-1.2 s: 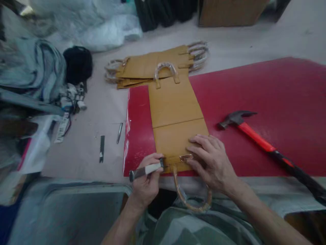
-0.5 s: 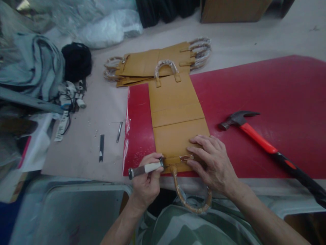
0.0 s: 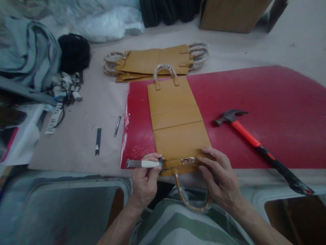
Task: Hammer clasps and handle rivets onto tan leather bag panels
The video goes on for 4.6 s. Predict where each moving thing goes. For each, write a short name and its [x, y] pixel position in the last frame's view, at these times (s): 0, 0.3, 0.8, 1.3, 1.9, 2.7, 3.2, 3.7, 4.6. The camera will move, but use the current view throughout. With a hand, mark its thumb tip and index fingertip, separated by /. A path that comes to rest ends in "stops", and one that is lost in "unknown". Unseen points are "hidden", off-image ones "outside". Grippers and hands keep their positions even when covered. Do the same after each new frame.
tan leather bag panel with handles: [177, 125] [179, 131] [178, 132] [178, 126] [174, 121] [170, 124] [170, 122] [170, 121] [170, 119]
two-pronged metal punch with white band: [147, 164] [147, 163] [142, 158] [137, 153] [135, 152] [141, 148] [142, 149] [147, 143] [158, 151]
left hand: [158, 165]/[159, 163] [159, 167]/[159, 163] [155, 162]/[156, 158] [150, 159]/[151, 154] [146, 159]/[148, 153] [152, 154]/[153, 150] [152, 157]/[153, 152] [152, 150]/[155, 146] [159, 156]/[162, 153]
right hand: [203, 168]/[199, 161] [209, 191]/[206, 188] [176, 186]/[168, 172] [167, 179]/[163, 167] [166, 172]/[161, 158] [165, 172]/[164, 176] [163, 170]/[162, 174] unknown

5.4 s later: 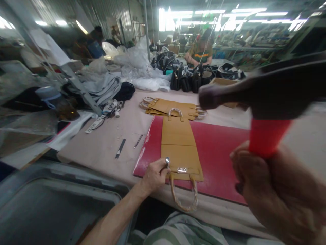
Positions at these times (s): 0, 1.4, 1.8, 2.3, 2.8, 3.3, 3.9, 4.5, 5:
two-pronged metal punch with white band: [168, 163] [159, 168] [162, 155] [186, 172] [189, 173] [187, 177] [191, 171] [194, 171] [194, 169]
left hand: [167, 169]/[170, 168] [163, 169]/[165, 166] [171, 161]/[171, 158] [192, 175]/[195, 169] [194, 175]/[196, 171] [192, 176]/[195, 173] [195, 172]/[198, 169] stops

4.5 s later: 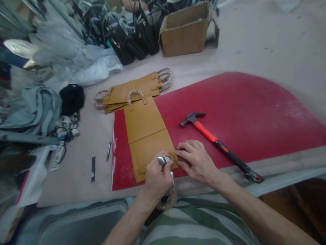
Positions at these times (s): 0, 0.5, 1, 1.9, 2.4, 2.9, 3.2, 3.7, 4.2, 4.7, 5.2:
claw hammer with red and black handle: [213, 140] [213, 140] [215, 141] [214, 147] [269, 147] [234, 145] [222, 145] [207, 138] stops
two-pronged metal punch with white band: [164, 160] [164, 158] [166, 156] [167, 155] [166, 154] [168, 156] [167, 157] [161, 154] [106, 149] [106, 159] [106, 159]
left hand: [168, 160]/[171, 156] [167, 160]/[170, 157] [169, 160]/[172, 158] [168, 160]/[172, 160] [168, 161]/[172, 160] [168, 161]/[172, 161] [168, 162]/[173, 160] [165, 157]/[168, 154] [115, 153]/[117, 156] [133, 167]/[135, 165] [137, 176]/[144, 172]
right hand: [179, 161]/[175, 155] [179, 161]/[174, 155] [213, 146]/[213, 142] [204, 141]/[214, 152] [215, 172]/[229, 174] unknown

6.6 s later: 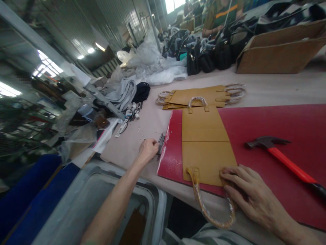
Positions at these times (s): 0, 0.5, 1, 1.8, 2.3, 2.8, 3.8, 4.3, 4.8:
flat dark steel chisel: hidden [143, 148] [146, 148] [191, 160] [194, 168] [197, 169] [202, 170] stops
left hand: [158, 143]/[157, 145] [143, 143]/[140, 146] [147, 148]/[145, 151] [196, 164]/[193, 160] [197, 172]/[199, 166] [201, 173]/[204, 169] [206, 172]/[210, 170] stops

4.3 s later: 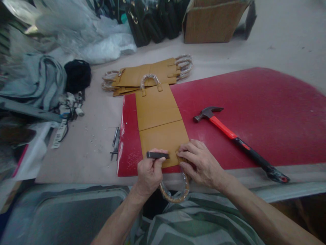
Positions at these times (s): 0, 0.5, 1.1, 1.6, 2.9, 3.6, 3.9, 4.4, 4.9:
claw hammer with red and black handle: [234, 137] [234, 137] [234, 137] [234, 137] [227, 154] [253, 161] [272, 211] hidden [205, 154]
flat dark steel chisel: [157, 155] [158, 157] [157, 156] [162, 153] [164, 148] [166, 150] [168, 151] [168, 148] [166, 153]
left hand: [162, 156]/[166, 154] [162, 157]/[165, 154] [162, 157]/[165, 154] [165, 156]/[169, 154] [167, 155]/[168, 154] [168, 156]/[171, 155] stops
right hand: [181, 162]/[177, 158] [181, 162]/[177, 158] [181, 162]/[178, 158] [181, 162]/[177, 159] [216, 143]/[216, 148] [230, 145]/[239, 161] [239, 181]/[256, 191] unknown

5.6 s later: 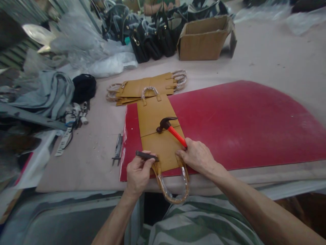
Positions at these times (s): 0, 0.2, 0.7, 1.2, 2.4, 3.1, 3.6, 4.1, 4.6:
claw hammer with red and black handle: [186, 146] [186, 146] [186, 146] [187, 146] [191, 147] [211, 167] [217, 150] [220, 144] [220, 145]
flat dark steel chisel: [147, 157] [151, 159] [153, 160] [154, 158] [157, 154] [161, 157] [162, 155] [161, 155] [126, 143]
left hand: [152, 157]/[150, 152] [156, 161]/[157, 157] [158, 160]/[159, 157] [159, 159]/[159, 156] [161, 159]/[163, 155] [163, 160]/[165, 157] [163, 160]/[165, 159] [164, 160]/[165, 157] [128, 144]/[131, 142]
right hand: [180, 150]/[184, 147] [179, 150]/[184, 147] [179, 150]/[185, 148] [179, 150]/[184, 147] [183, 146]/[185, 150] [204, 168]/[217, 176] unknown

